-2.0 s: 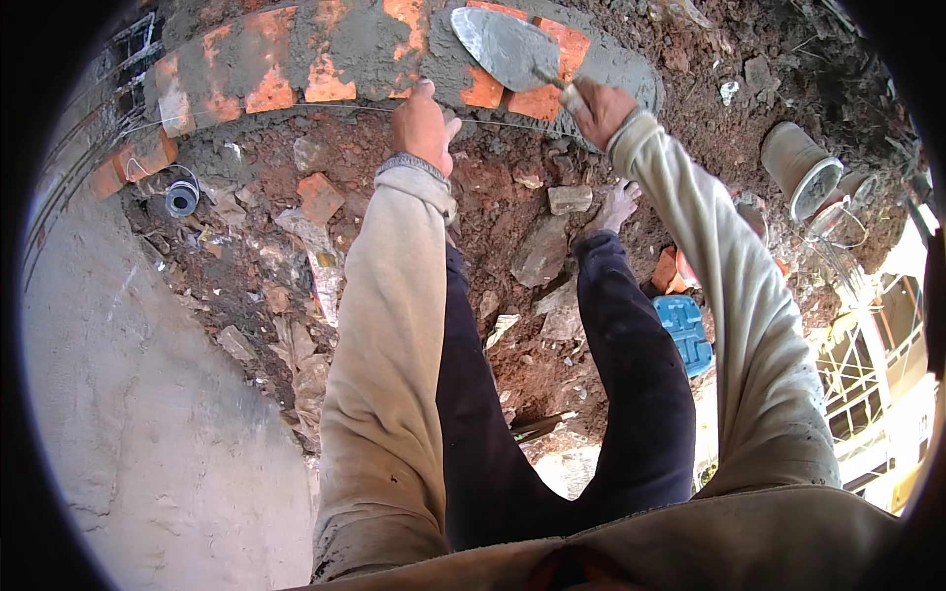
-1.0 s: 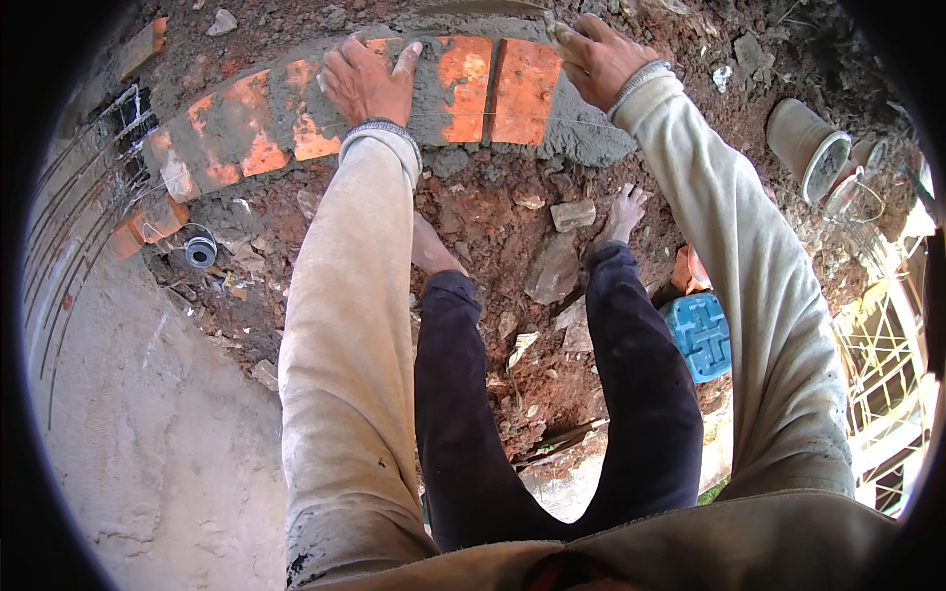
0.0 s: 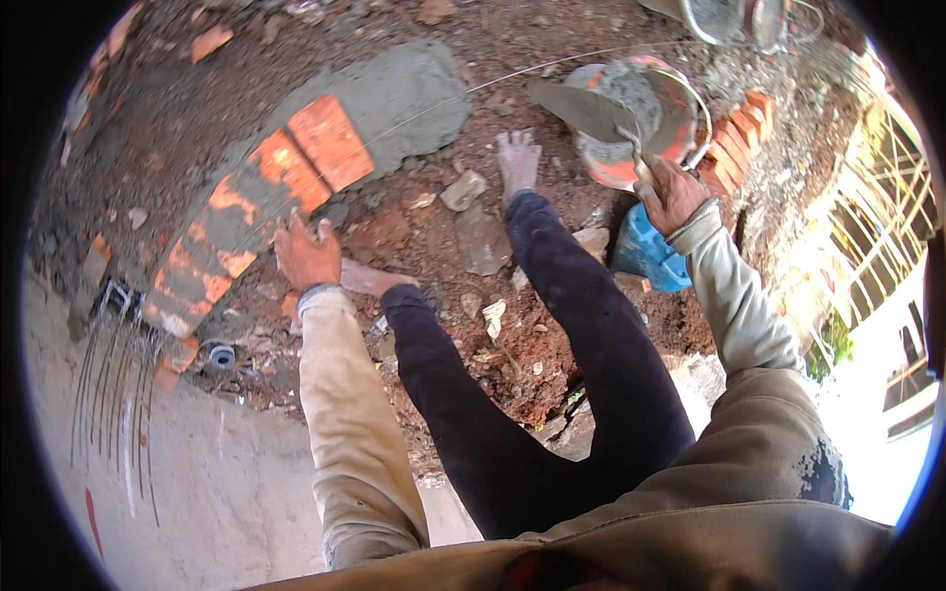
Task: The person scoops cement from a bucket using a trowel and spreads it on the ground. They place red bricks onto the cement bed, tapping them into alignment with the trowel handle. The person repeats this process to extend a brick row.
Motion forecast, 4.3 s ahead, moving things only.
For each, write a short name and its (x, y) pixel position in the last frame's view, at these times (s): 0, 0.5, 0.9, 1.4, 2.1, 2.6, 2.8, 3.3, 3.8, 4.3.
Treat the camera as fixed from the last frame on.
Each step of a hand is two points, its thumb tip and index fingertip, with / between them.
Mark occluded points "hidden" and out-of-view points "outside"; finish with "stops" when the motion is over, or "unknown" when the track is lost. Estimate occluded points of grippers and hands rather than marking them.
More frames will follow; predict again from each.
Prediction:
metal trowel with wooden handle: (603, 118) (611, 148) (631, 155) (579, 159) (361, 172) (351, 163) (337, 159) (339, 157) (338, 151) (339, 139)
left hand: (323, 219)/(290, 212) (440, 166)/(413, 159) (390, 192)/(374, 185) (323, 184)/(318, 164) (324, 244)/(310, 231) (326, 246)/(313, 231) (324, 246)/(312, 231) (326, 246)/(314, 230) (325, 246)/(312, 230) (322, 236)/(308, 218)
right hand: (646, 188)/(646, 157) (619, 189)/(622, 177) (638, 207)/(639, 191) (601, 219)/(596, 216) (373, 251)/(386, 225) (351, 243)/(365, 213) (354, 232)/(369, 204) (342, 226)/(362, 205) (332, 228)/(352, 197) (351, 215)/(365, 187)

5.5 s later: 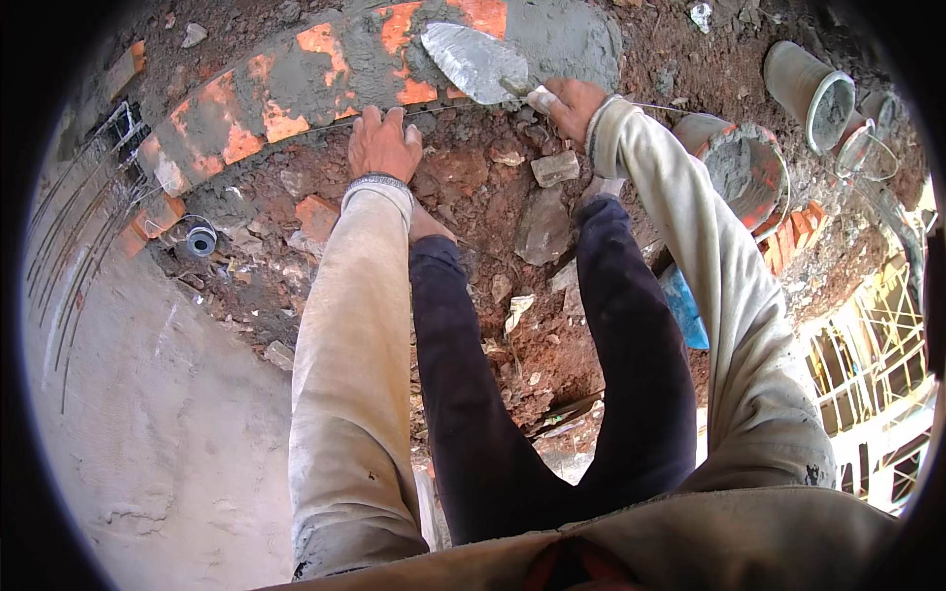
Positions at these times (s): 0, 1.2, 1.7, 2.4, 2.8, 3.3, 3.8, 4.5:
metal trowel with wooden handle: (486, 69) (551, 52) (496, 82) (481, 72) (345, 117) (422, 103) (451, 114) (476, 109)
left hand: (409, 128)/(397, 112) (391, 104)/(434, 102) (386, 98)/(434, 105) (395, 89)/(425, 106) (358, 195)/(383, 179) (341, 232)/(363, 217) (327, 272)/(343, 260) (361, 268)/(379, 257)
right hand: (527, 96)/(546, 103) (592, 111)/(608, 92) (556, 132)/(563, 109) (530, 92)/(555, 87) (383, 148)/(387, 157) (453, 155)/(448, 153) (485, 162)/(490, 160) (507, 164)/(525, 151)

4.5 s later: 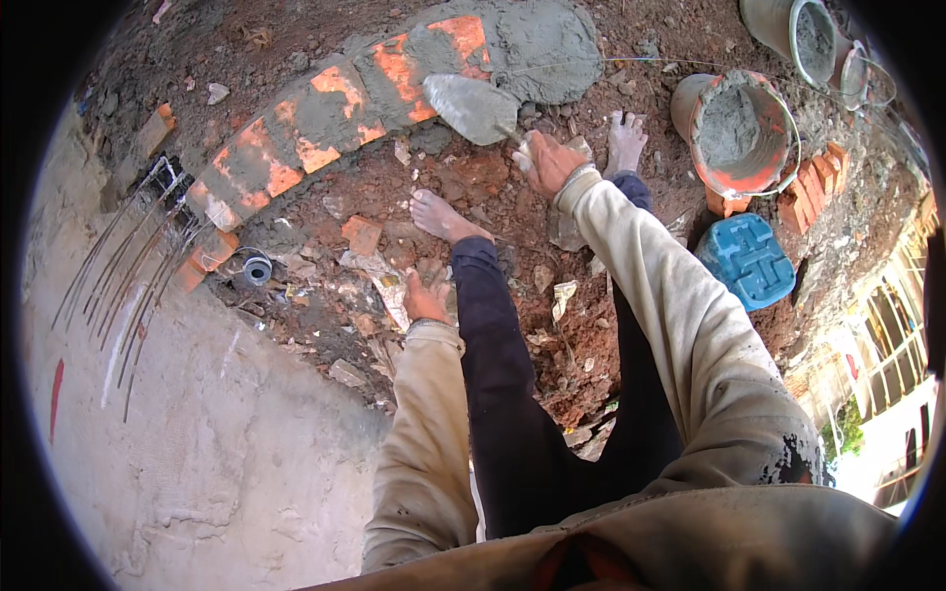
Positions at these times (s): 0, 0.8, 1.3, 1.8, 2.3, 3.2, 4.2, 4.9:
metal trowel with wooden handle: (482, 114) (433, 64) (413, 88) (548, 40) (516, 48) (678, 88) (722, 134) (722, 134)
left hand: (407, 271)/(423, 260) (393, 282)/(400, 275) (391, 290)/(394, 283) (478, 207)/(472, 202) (580, 183)/(546, 169) (592, 199)/(564, 178) (586, 163)/(569, 149) (513, 87)/(495, 67)
right hand: (520, 157)/(535, 143) (465, 94)/(484, 87) (460, 96)/(462, 77) (647, 127)/(642, 89) (567, 81)/(555, 52) (706, 184)/(711, 161) (700, 202)/(711, 183) (845, 175)/(850, 134)

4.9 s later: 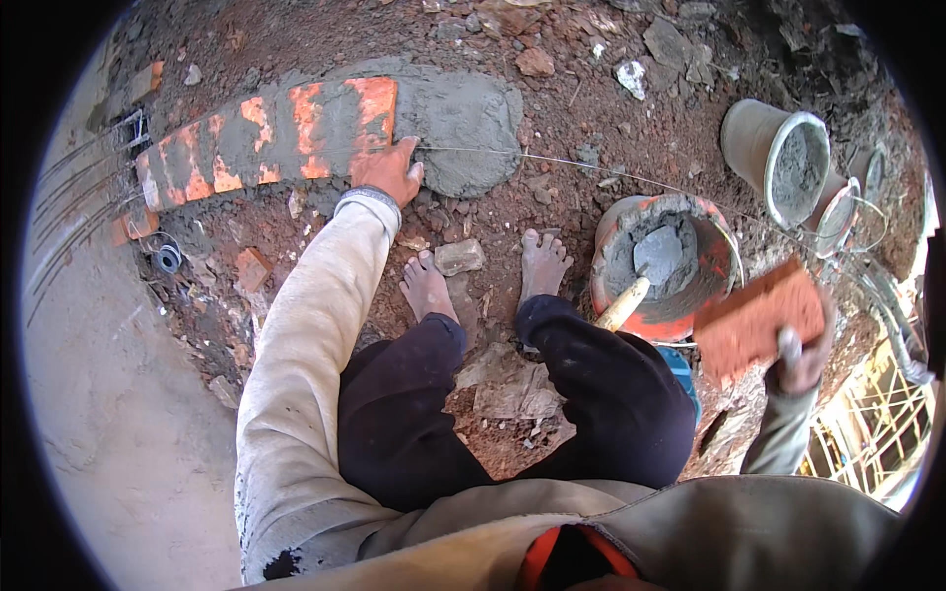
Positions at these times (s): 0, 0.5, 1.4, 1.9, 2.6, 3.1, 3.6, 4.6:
metal trowel with wooden handle: (650, 266) (650, 266) (650, 266) (650, 266) (650, 266) (650, 266) (693, 287) (428, 111)
red clay brick: (758, 318) (433, 72) (430, 129) (427, 125) (428, 119) (424, 123) (421, 121) (428, 123)
left hand: (417, 168)/(409, 141) (410, 164)/(412, 161) (417, 172)/(418, 174) (415, 171)/(420, 174) (410, 169)/(397, 173) (428, 174)/(422, 162) stops
right hand: (788, 335)/(811, 282) (438, 55)/(447, 17) (431, 147)/(429, 70) (430, 132)/(434, 66) (478, 115)/(484, 48) (644, 287)/(658, 301) (523, 237)/(541, 230) (464, 175)/(481, 149)

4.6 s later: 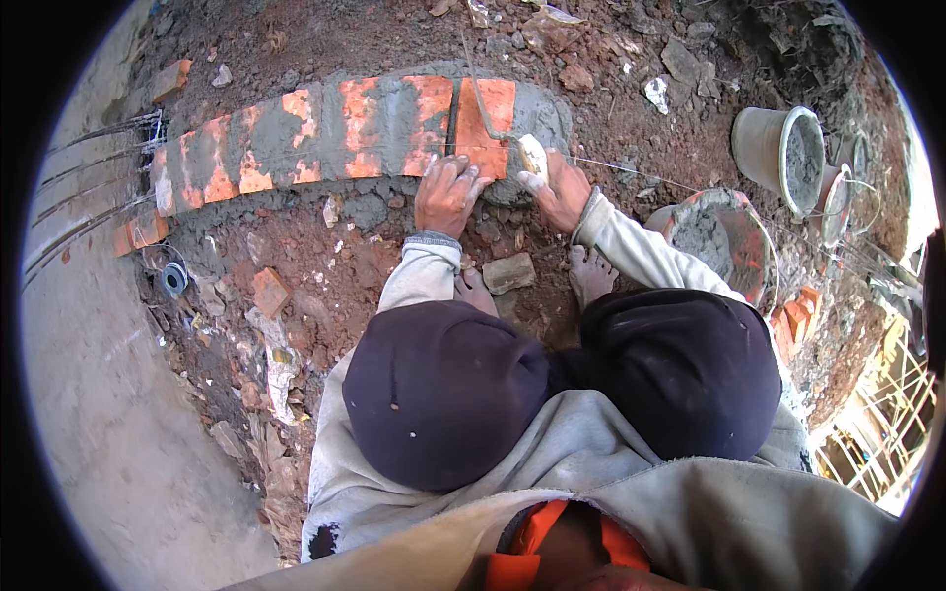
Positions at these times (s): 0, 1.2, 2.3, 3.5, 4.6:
metal trowel with wooden handle: (488, 112) (492, 96) (519, 94) (522, 61) (505, 48)
left hand: (484, 182)/(474, 169) (503, 174)/(463, 143) (493, 175)/(452, 160) (513, 173)/(453, 151) (484, 197)/(459, 203)
right hand: (526, 177)/(538, 154) (534, 168)/(544, 172) (544, 183)/(550, 164) (540, 162)/(554, 143) (546, 137)/(567, 122)

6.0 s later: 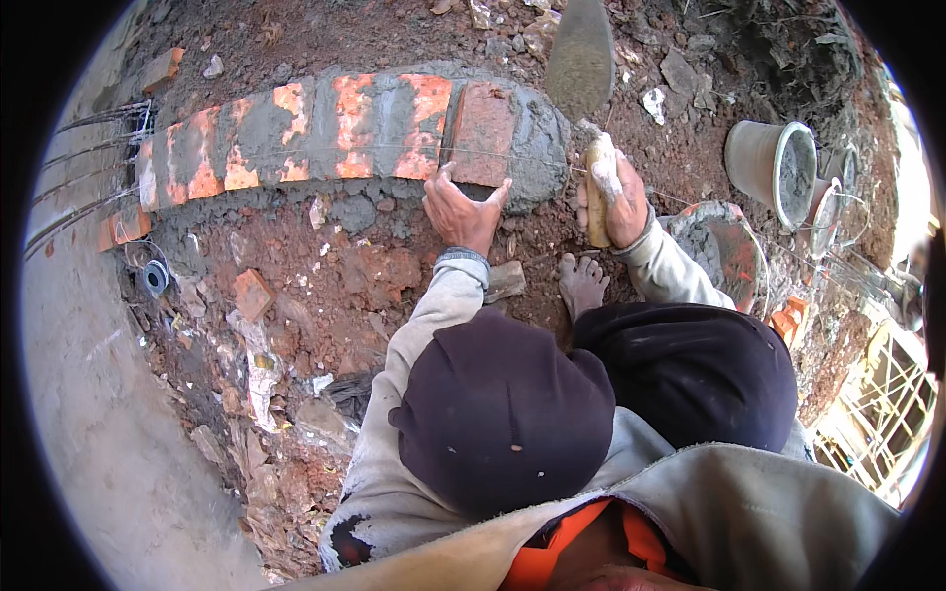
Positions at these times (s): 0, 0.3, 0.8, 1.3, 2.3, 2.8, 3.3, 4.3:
metal trowel with wooden handle: (582, 81) (496, 115) (483, 115) (494, 115) (514, 113) (587, 84) (744, 268) (689, 307)
red clay brick: (482, 134) (480, 138) (477, 142) (476, 140) (481, 136) (482, 135) (490, 131) (625, 163)
left hand: (506, 183)/(451, 167) (505, 185)/(448, 167) (506, 183)/(447, 168) (474, 177)/(450, 169) (475, 175)/(449, 170) (539, 223)/(537, 202) (489, 192)/(488, 183) (619, 137)/(622, 105)
right hand: (601, 164)/(587, 165) (536, 184)/(540, 180) (527, 181)/(533, 186) (531, 196)/(535, 185) (551, 183)/(554, 177) (616, 183)/(604, 184) (740, 339)/(748, 324) (705, 353)/(713, 344)

